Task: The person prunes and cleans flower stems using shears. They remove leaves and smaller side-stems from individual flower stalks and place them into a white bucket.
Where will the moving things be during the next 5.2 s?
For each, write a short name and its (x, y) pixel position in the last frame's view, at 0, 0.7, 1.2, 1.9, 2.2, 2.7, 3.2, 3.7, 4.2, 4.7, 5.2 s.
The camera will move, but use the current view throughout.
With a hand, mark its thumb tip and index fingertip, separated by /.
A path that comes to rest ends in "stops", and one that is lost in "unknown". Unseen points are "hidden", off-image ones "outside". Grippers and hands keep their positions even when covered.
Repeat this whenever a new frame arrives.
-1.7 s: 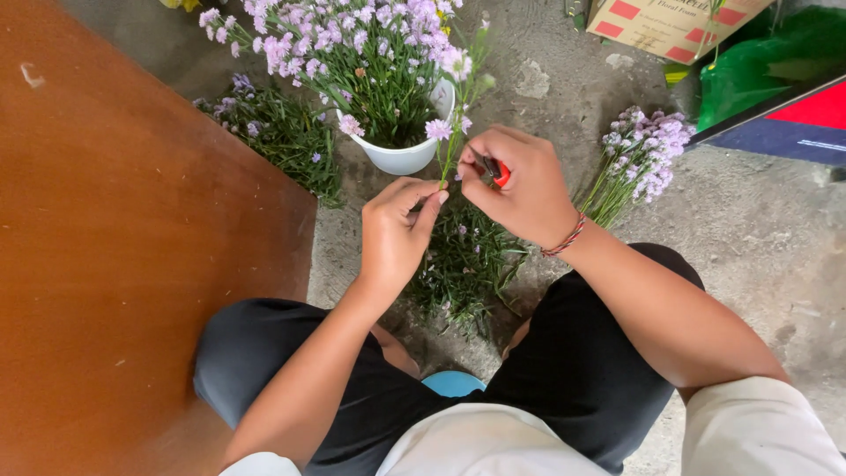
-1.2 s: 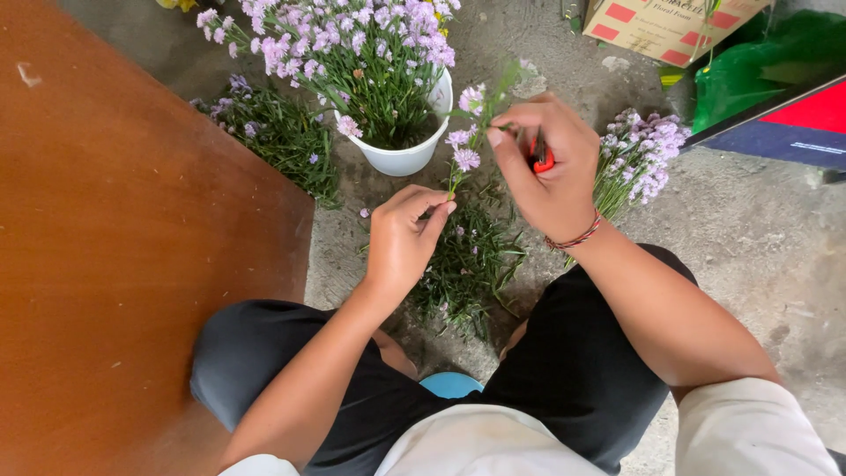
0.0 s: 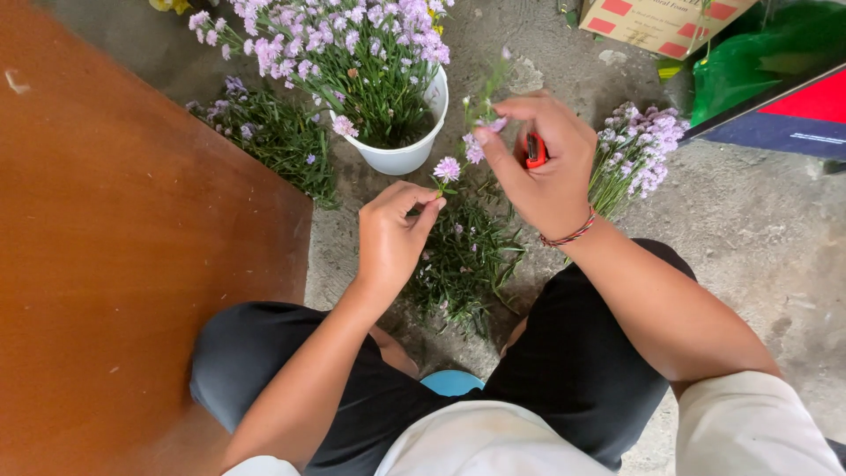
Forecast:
red and black cutter: (534, 149) (543, 136) (468, 229) (473, 186) (508, 225) (496, 215) hidden hidden hidden (500, 216) (497, 227)
thin purple flower stem: (465, 159) (373, 137) (348, 140) (426, 159) (298, 141) (233, 199) (253, 213) (289, 234) (240, 199) (264, 168) (316, 154)
left hand: (440, 201)/(441, 198) (380, 162)/(381, 169) (361, 158)/(360, 163) (418, 192)/(417, 200) (349, 165)/(350, 173) (271, 191)/(259, 206) (344, 190)/(330, 186) (367, 202)/(357, 205) (299, 183)/(283, 191) (371, 178)/(368, 182) (408, 184)/(398, 195)
right hand: (482, 127)/(493, 119) (495, 132)/(496, 138) (477, 234)/(477, 230) (447, 158)/(441, 158) (449, 163)/(460, 142) (480, 172)/(454, 164) (492, 174)/(480, 189) (494, 174)/(481, 177) (453, 243)/(470, 205) (471, 216)/(461, 196) (474, 219)/(467, 218)

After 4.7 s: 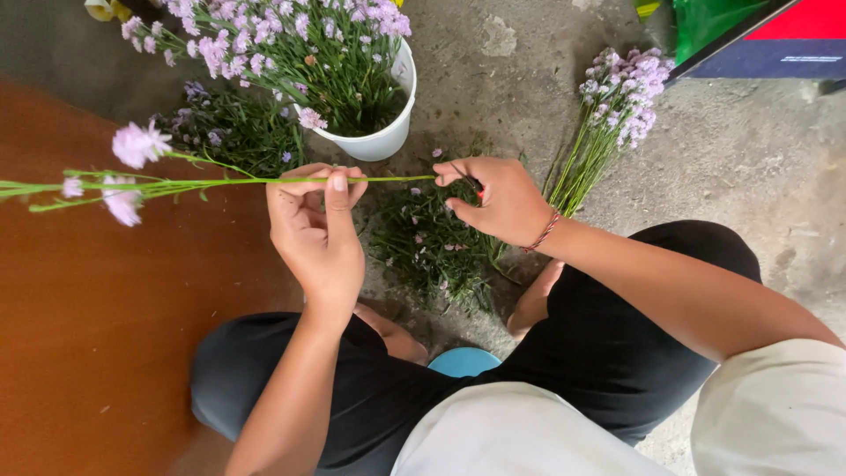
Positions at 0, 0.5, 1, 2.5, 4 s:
red and black cutter: (480, 193) (478, 205) (574, 241) (322, 76) outside
thin purple flower stem: (218, 182) (272, 159) (620, 120) hidden hidden
left hand: (330, 178)/(328, 182) (372, 177)/(365, 190) (417, 169)/(402, 137) (217, 141)/(213, 123) (279, 134)/(277, 117)
right hand: (450, 198)/(436, 178) (453, 200)/(446, 200) (575, 180)/(578, 181) (303, 79)/(301, 80) outside

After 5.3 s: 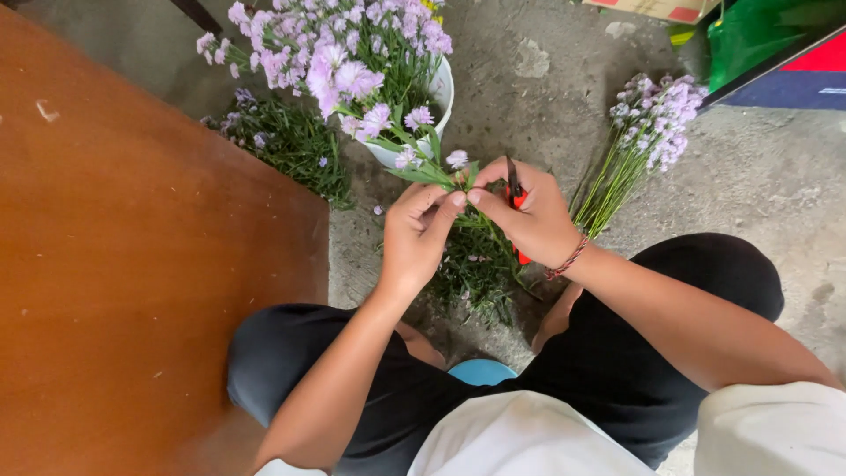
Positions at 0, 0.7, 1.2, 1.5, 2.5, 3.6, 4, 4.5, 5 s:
red and black cutter: (517, 198) (475, 244) (488, 219) (485, 228) (501, 204) (531, 170) (517, 182) (518, 179) (527, 179)
leafy purple flower stem: (416, 152) (338, 140) (343, 127) (352, 127) (441, 114) (508, 111) (481, 125) (500, 126) (522, 126)
small bunch of green leaves: hidden hidden hidden (388, 182) (423, 189) (406, 177) (432, 188) (424, 177) (414, 178)
left hand: (452, 197)/(459, 189) (381, 164)/(397, 173) (407, 172)/(408, 170) (411, 170)/(413, 176) (457, 190)/(457, 188) (431, 184)/(433, 187) (467, 189)/(465, 185) (457, 187)/(456, 187) (444, 186)/(449, 187)
right hand: (474, 186)/(474, 179) (448, 241)/(459, 237) (464, 212)/(463, 213) (462, 217)/(460, 220) (461, 196)/(462, 195) (496, 154)/(496, 151) (472, 171)/(478, 169) (476, 165)/(474, 165) (480, 168)/(484, 169)

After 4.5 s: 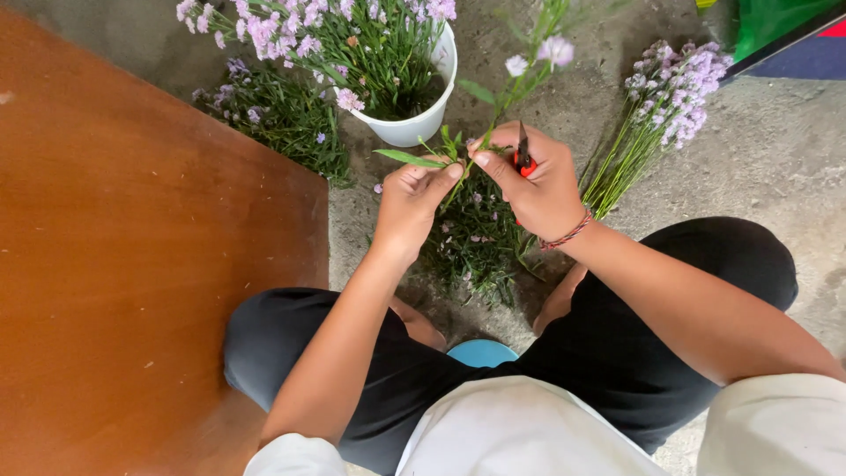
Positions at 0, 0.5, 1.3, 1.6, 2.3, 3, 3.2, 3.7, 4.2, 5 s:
red and black cutter: (524, 163) (533, 163) (572, 135) (582, 133) (610, 110) (609, 118) (592, 128) (515, 177) (529, 168) (516, 169)
leafy purple flower stem: (506, 103) (531, 104) (551, 85) (562, 85) (582, 67) (589, 58) (569, 62) (459, 94) (424, 96) (429, 81)
small bunch of green leaves: (423, 159) (413, 159) (454, 170) (450, 167) (452, 167) hidden hidden hidden hidden hidden
left hand: (458, 170)/(458, 169) (445, 167)/(450, 168) (478, 191)/(485, 192) (474, 187)/(479, 189) (475, 182)/(477, 182) (462, 218)/(445, 197) (465, 170)/(466, 166) (467, 173)/(470, 158) (460, 173)/(455, 162) (459, 176)/(455, 165)
right hand: (478, 147)/(476, 147) (483, 151)/(487, 152) (529, 120)/(511, 125) (539, 119)/(528, 121) (570, 85)/(558, 93) (559, 93)/(553, 91) (534, 105)/(534, 100) (472, 157)/(468, 156) (481, 154)/(481, 139) (483, 155)/(486, 152)

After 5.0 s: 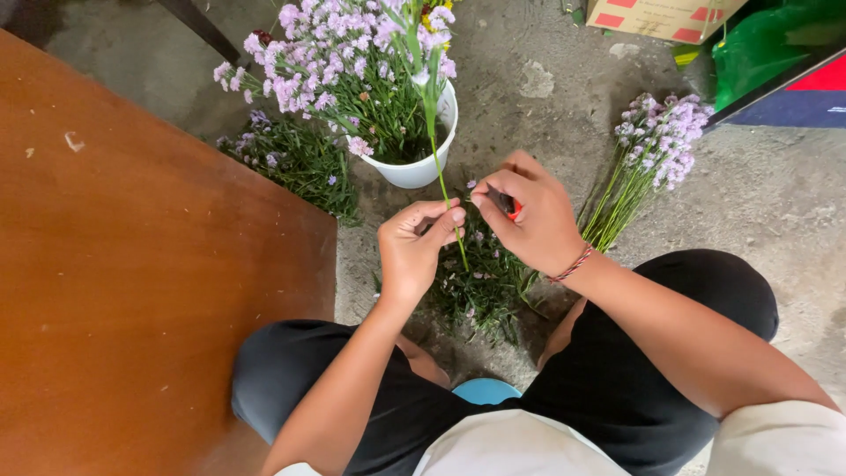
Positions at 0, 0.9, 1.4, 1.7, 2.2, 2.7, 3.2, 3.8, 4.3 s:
red and black cutter: (510, 208) (552, 182) (516, 212) (505, 216) (506, 218) (503, 226) (531, 194) (526, 204) (515, 209)
leafy purple flower stem: (432, 132) (504, 141) (451, 165) (430, 155) (435, 157) (409, 151) (457, 159) (467, 161) (417, 167)
left hand: (460, 214)/(455, 205) (498, 239)/(494, 227) (474, 221)/(475, 211) (460, 213)/(456, 200) (464, 219)/(461, 207) (420, 197)/(421, 176) (469, 222)/(473, 210) (472, 226)/(479, 215) (450, 211)/(460, 201)
right hand: (481, 195)/(483, 193) (498, 173)/(506, 161) (468, 201)/(468, 197) (471, 200)/(469, 200) (466, 204)/(464, 204) (496, 235)/(506, 233) (476, 200)/(475, 170) (474, 202)/(475, 191) (471, 209)/(472, 200)

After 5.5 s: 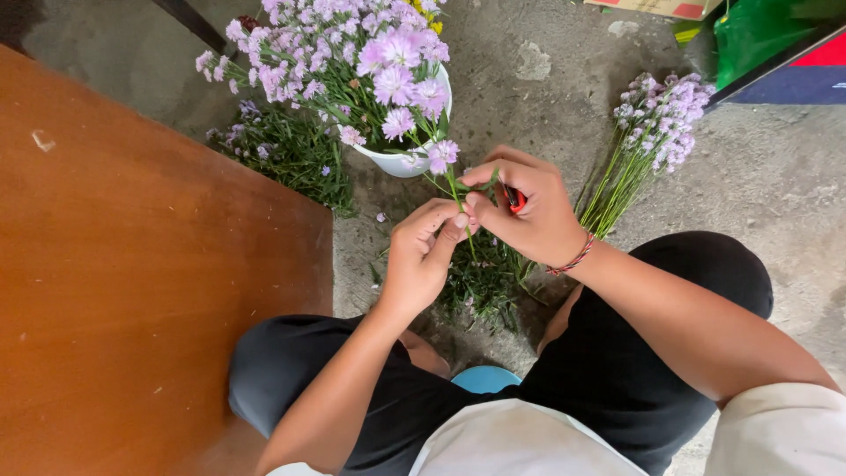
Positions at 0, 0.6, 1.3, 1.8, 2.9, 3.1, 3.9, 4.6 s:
red and black cutter: (514, 200) (504, 208) (543, 174) (527, 174) (541, 174) (536, 175) (549, 185) (540, 193)
leafy purple flower stem: (436, 152) (431, 157) (436, 143) (468, 152) (471, 158) (471, 159) (482, 165) (415, 145)
left hand: (460, 215)/(475, 211) (456, 212)/(471, 214) (445, 202)/(451, 191) (465, 214)/(472, 206) (469, 220)/(475, 210) (473, 222)/(477, 210) (476, 226)/(478, 216) (435, 202)/(435, 193)
right hand: (473, 193)/(464, 183) (466, 206)/(469, 203) (492, 174)/(491, 154) (483, 181)/(487, 174) (490, 172)/(502, 152) (488, 167)/(492, 160) (511, 162)/(497, 150) (500, 182)/(501, 175)

